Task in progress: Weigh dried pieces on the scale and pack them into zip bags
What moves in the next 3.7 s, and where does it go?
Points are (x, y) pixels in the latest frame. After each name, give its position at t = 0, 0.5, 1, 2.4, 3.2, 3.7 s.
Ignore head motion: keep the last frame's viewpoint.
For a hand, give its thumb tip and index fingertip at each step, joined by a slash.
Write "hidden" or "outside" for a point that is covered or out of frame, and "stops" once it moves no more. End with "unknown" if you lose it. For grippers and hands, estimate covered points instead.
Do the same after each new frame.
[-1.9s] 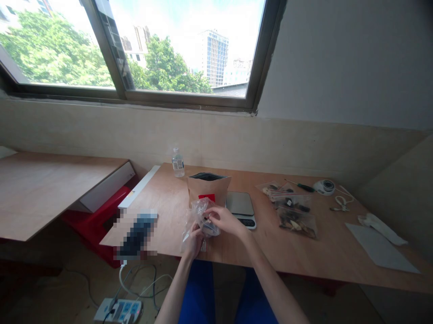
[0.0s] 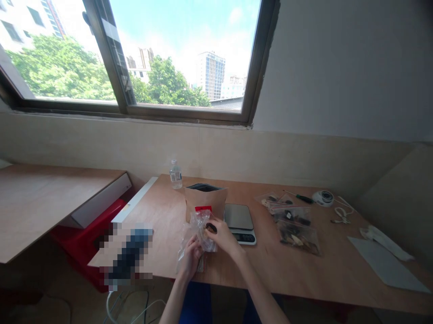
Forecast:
brown and tan dried pieces: (212, 229) (208, 232) (211, 230) (204, 187) (204, 193) (207, 193)
right hand: (207, 230)/(201, 224) (206, 236)/(198, 232) (206, 231)/(200, 228) (208, 182)/(200, 179) (206, 194)/(199, 187) (206, 196)/(200, 188)

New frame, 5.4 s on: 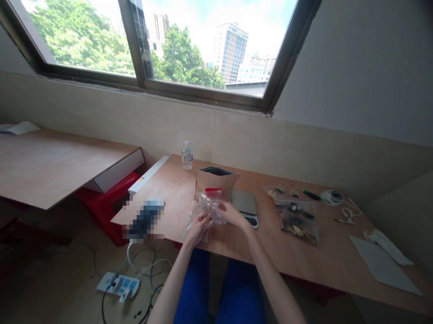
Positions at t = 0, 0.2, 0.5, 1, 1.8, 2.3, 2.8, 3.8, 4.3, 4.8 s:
clear zip bag: (210, 210) (212, 211) (211, 209) (212, 210) (213, 207) (223, 204) (223, 213) (222, 216) (209, 213) (202, 217)
small dark dried piece: hidden hidden hidden hidden hidden hidden hidden hidden (232, 213) (220, 166)
left hand: (211, 215)/(213, 210) (210, 215)/(211, 214) (208, 213)/(210, 209) (212, 218)/(212, 207) (210, 220)/(211, 208) (216, 218)/(215, 205) (214, 225)/(214, 214) (212, 221)/(212, 220) (197, 216)/(197, 215) (189, 221)/(188, 220)
right hand: (214, 209)/(210, 207) (211, 213)/(210, 210) (213, 210)/(211, 207) (209, 209)/(206, 208) (212, 170)/(208, 169) (228, 202)/(225, 201) (221, 215)/(220, 213) (217, 219)/(215, 214) (225, 215)/(224, 209) (214, 168)/(212, 163)

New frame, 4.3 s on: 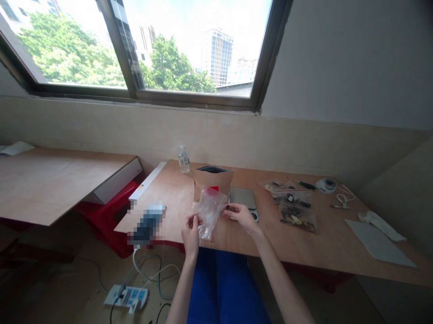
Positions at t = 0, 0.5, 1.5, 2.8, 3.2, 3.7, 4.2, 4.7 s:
clear zip bag: (209, 212) (203, 216) (218, 217) (204, 223) (199, 221) stops
clear zip bag: (298, 214) (298, 214) (298, 214) (298, 220) (235, 223) (230, 228) (229, 231) (230, 232)
small dark dried piece: (230, 209) (215, 166) hidden hidden hidden hidden hidden hidden
left hand: (197, 216)/(198, 215) (190, 221)/(190, 221) (204, 231)/(206, 225) (210, 222)/(212, 214) (240, 225)/(246, 230) (230, 223)/(232, 232) (231, 222)/(231, 234) (232, 225)/(232, 237)
right hand: (224, 211)/(222, 206) (210, 168)/(207, 164) (230, 197)/(227, 200) (299, 211)/(297, 213) (244, 218)/(242, 223) (234, 223)/(231, 228) (232, 224)/(230, 227) (234, 225)/(234, 230)

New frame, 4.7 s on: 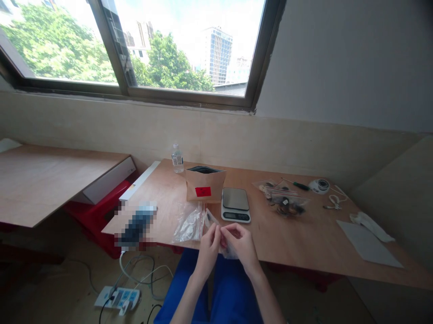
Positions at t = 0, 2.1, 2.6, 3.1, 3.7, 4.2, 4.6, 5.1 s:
clear zip bag: (219, 234) (199, 217) (199, 218) (196, 212) stops
pale and dark dried slices: hidden hidden (207, 203) (211, 162) (206, 172) hidden hidden hidden
left hand: (221, 227)/(222, 239) (199, 215)/(198, 209) (196, 214)/(198, 208) (193, 212)/(197, 210) (193, 213)/(196, 211) (197, 217)/(197, 206) (199, 217)/(195, 206) (199, 216)/(198, 209)
right hand: (222, 228)/(223, 233) (198, 212)/(199, 207) (202, 206)/(198, 201) (207, 167)/(207, 157) (205, 172)/(201, 170) (210, 190)/(201, 191) (201, 209)/(199, 202) (206, 211)/(199, 207)

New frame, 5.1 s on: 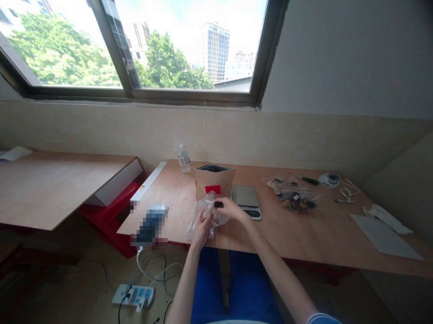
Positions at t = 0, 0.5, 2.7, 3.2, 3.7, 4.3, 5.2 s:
black dried piece: (219, 204) (226, 185) hidden hidden hidden hidden hidden
tan dried pieces: hidden hidden hidden hidden (220, 205) (217, 197) hidden
right hand: (217, 209)/(210, 206) (220, 187)/(216, 184) (214, 214)/(212, 209) (217, 219)/(214, 214) (215, 206)/(215, 203) (219, 195)/(219, 189) (212, 173)/(207, 171)

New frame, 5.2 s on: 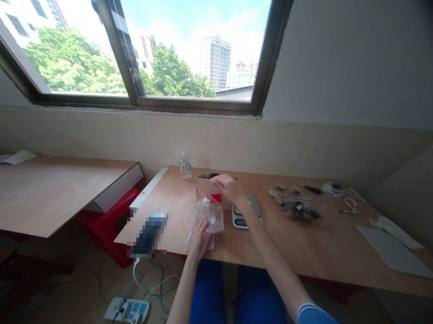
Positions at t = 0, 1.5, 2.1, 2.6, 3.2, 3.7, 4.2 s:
clear zip bag: (209, 216) (204, 227) stops
clear zip bag with dark pieces: (300, 211) (297, 208) (296, 223) (268, 239) (243, 236) (251, 225) (232, 226)
left hand: (207, 221)/(210, 215) (197, 210)/(191, 205) (206, 222)/(208, 220) (250, 224)/(250, 235) (238, 231)/(239, 242) (228, 231)/(232, 242) unknown
right hand: (214, 181)/(208, 179) (302, 203)/(298, 196) (306, 215)/(301, 217) (261, 230)/(258, 233) (241, 232)/(241, 238) (264, 213)/(264, 218) (240, 216)/(234, 213)

